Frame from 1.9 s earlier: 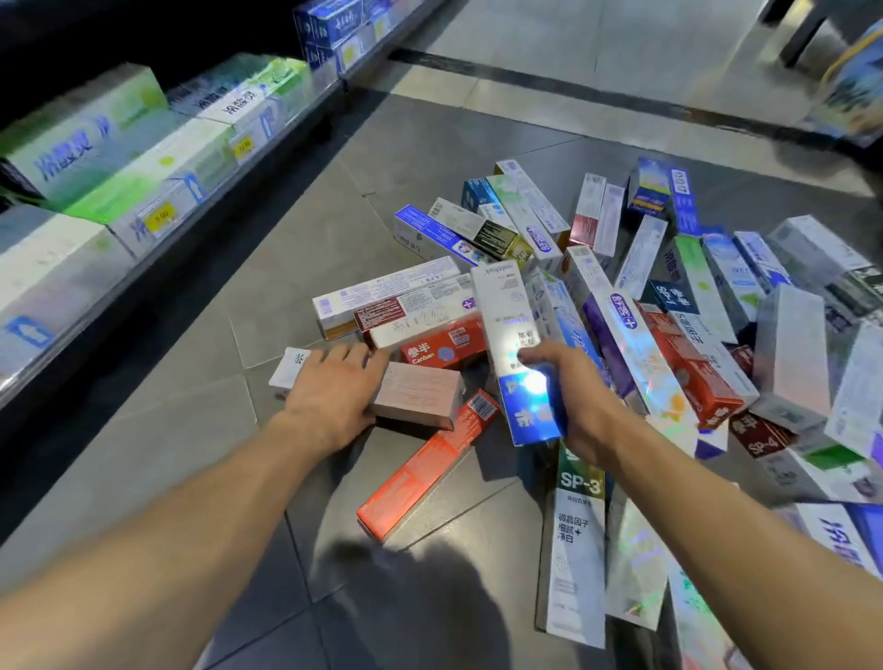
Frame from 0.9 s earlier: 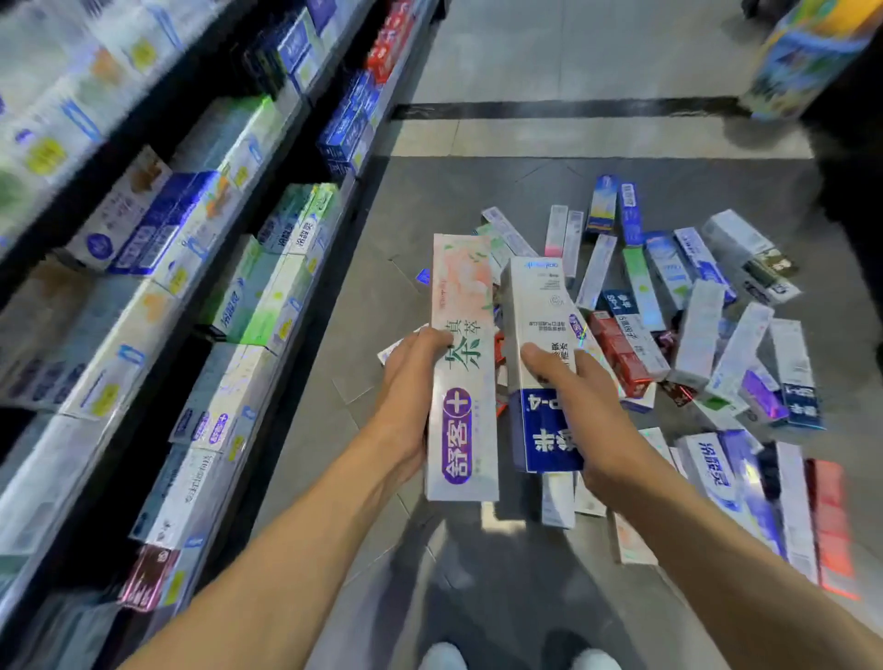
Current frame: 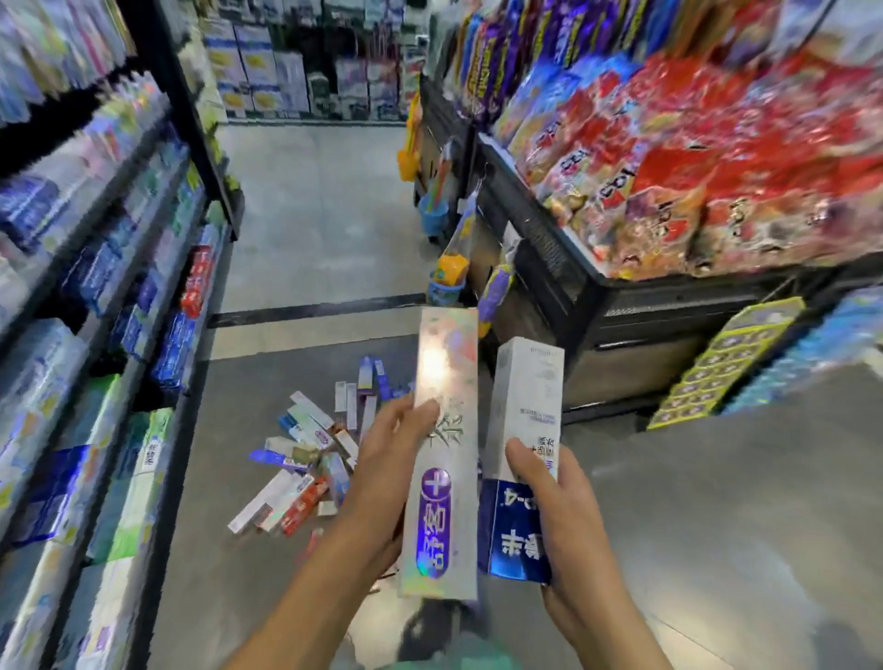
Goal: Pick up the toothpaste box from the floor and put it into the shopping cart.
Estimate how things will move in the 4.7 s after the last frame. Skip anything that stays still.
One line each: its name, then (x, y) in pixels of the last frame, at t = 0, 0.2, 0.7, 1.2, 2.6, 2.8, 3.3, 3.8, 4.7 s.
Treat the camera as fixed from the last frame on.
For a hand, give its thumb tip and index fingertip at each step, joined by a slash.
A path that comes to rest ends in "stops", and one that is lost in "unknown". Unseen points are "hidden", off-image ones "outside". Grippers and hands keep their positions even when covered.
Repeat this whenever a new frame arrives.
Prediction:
white and peach tea toothpaste box: (441, 453) (515, 456) outside hidden hidden hidden hidden hidden hidden
white and blue SP-4 toothpaste box: (524, 459) (598, 486) outside hidden hidden hidden hidden hidden hidden
left hand: (440, 406)/(440, 407) (530, 430)/(521, 409) outside unknown
right hand: (507, 447)/(508, 441) (574, 474)/(577, 465) outside unknown

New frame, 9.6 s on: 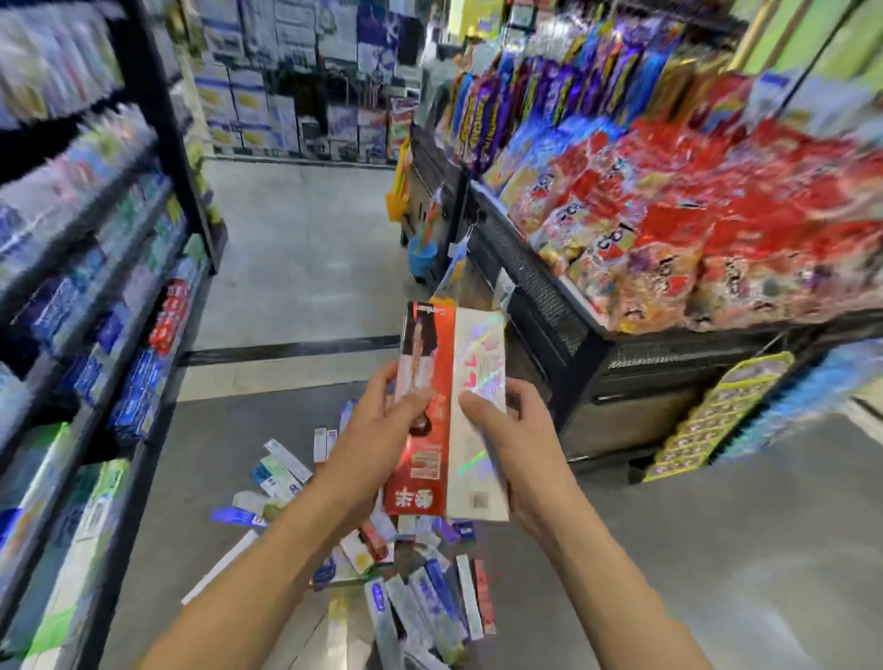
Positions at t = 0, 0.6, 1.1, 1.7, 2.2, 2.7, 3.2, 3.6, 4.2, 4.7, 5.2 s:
red Canban toothpaste box: (421, 409) (726, 554) hidden hidden hidden hidden hidden hidden hidden hidden hidden
white holographic toothpaste box with pink lettering: (479, 414) (835, 632) hidden hidden hidden hidden hidden hidden hidden hidden hidden
left hand: (427, 392)/(424, 369) (771, 537)/(767, 493) unknown
right hand: (462, 404)/(479, 390) (824, 597)/(850, 583) unknown

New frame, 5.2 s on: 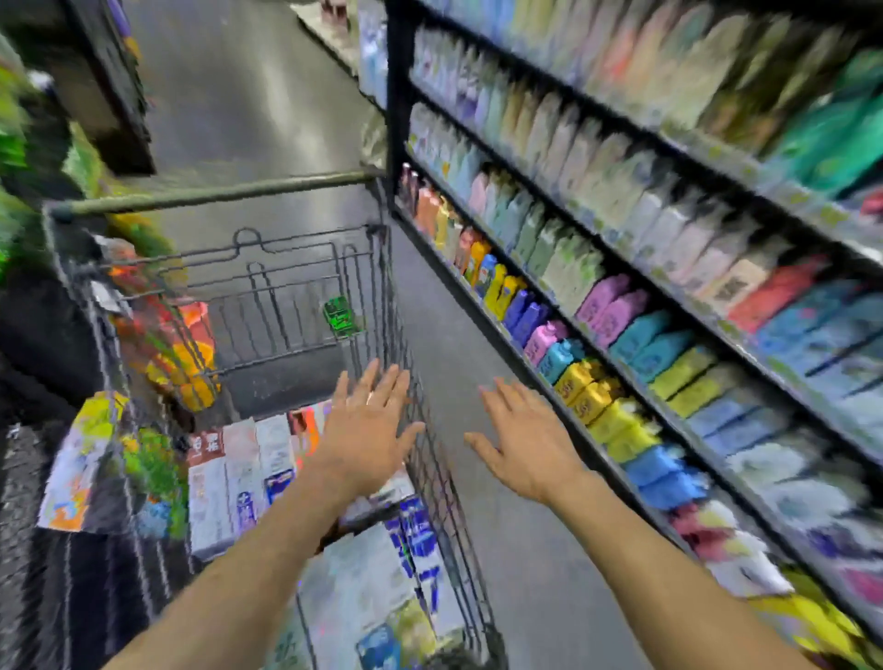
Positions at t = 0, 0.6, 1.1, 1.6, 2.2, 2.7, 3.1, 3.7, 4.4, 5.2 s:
left hand: (418, 422)/(397, 388) outside unknown
right hand: (468, 429)/(485, 393) outside unknown

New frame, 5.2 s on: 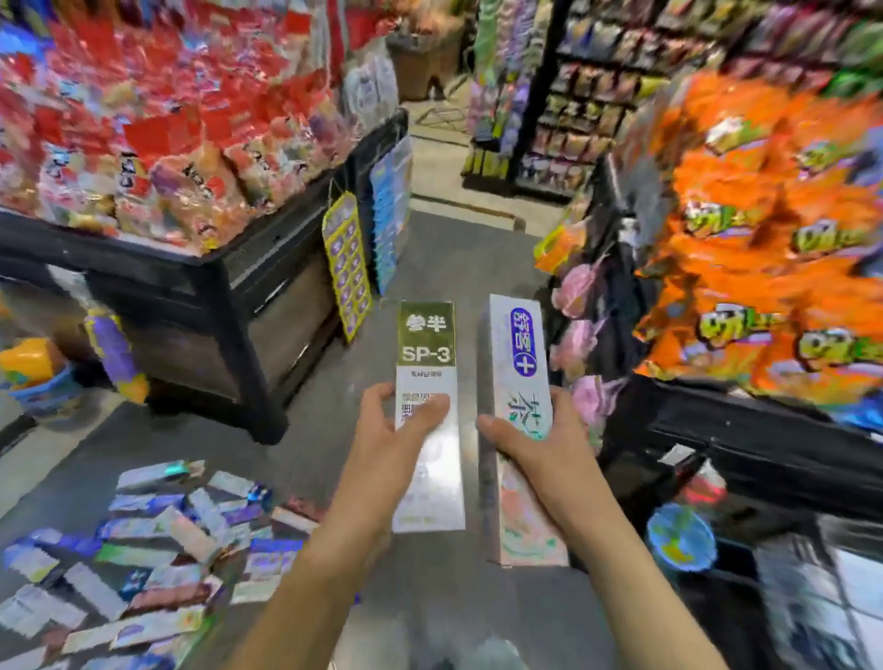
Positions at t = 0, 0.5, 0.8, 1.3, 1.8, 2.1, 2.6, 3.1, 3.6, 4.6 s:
white and olive SP-3 toothpaste box: (428, 414) outside outside outside outside outside outside outside outside outside
white and peach tea toothpaste box: (524, 430) outside outside outside outside outside outside outside stops
left hand: (443, 398)/(421, 388) outside outside outside outside outside outside outside outside outside
right hand: (476, 425)/(510, 391) outside outside outside outside outside outside outside outside outside

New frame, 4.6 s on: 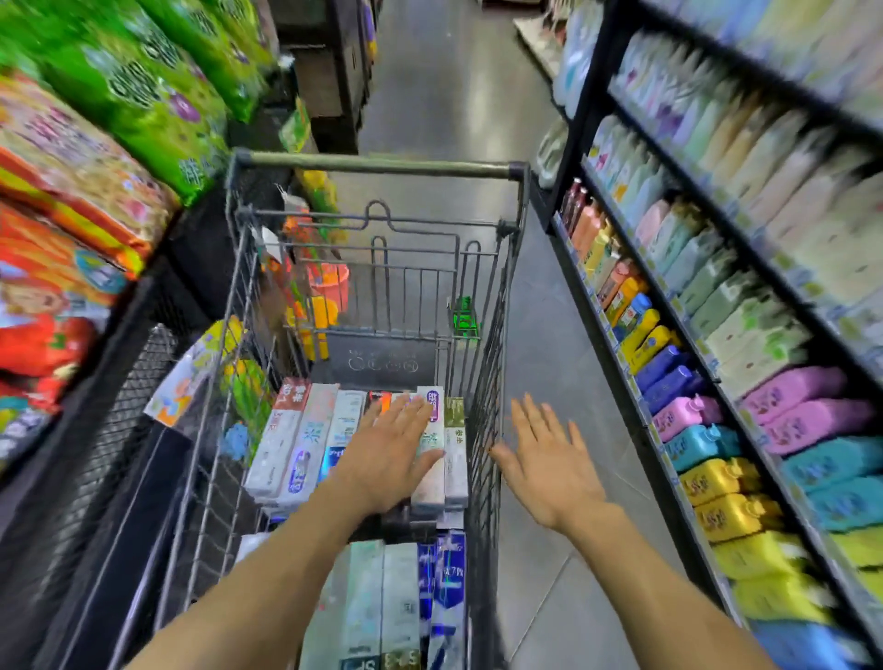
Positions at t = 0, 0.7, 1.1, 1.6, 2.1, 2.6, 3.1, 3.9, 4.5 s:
left hand: (439, 439)/(414, 419) outside unknown

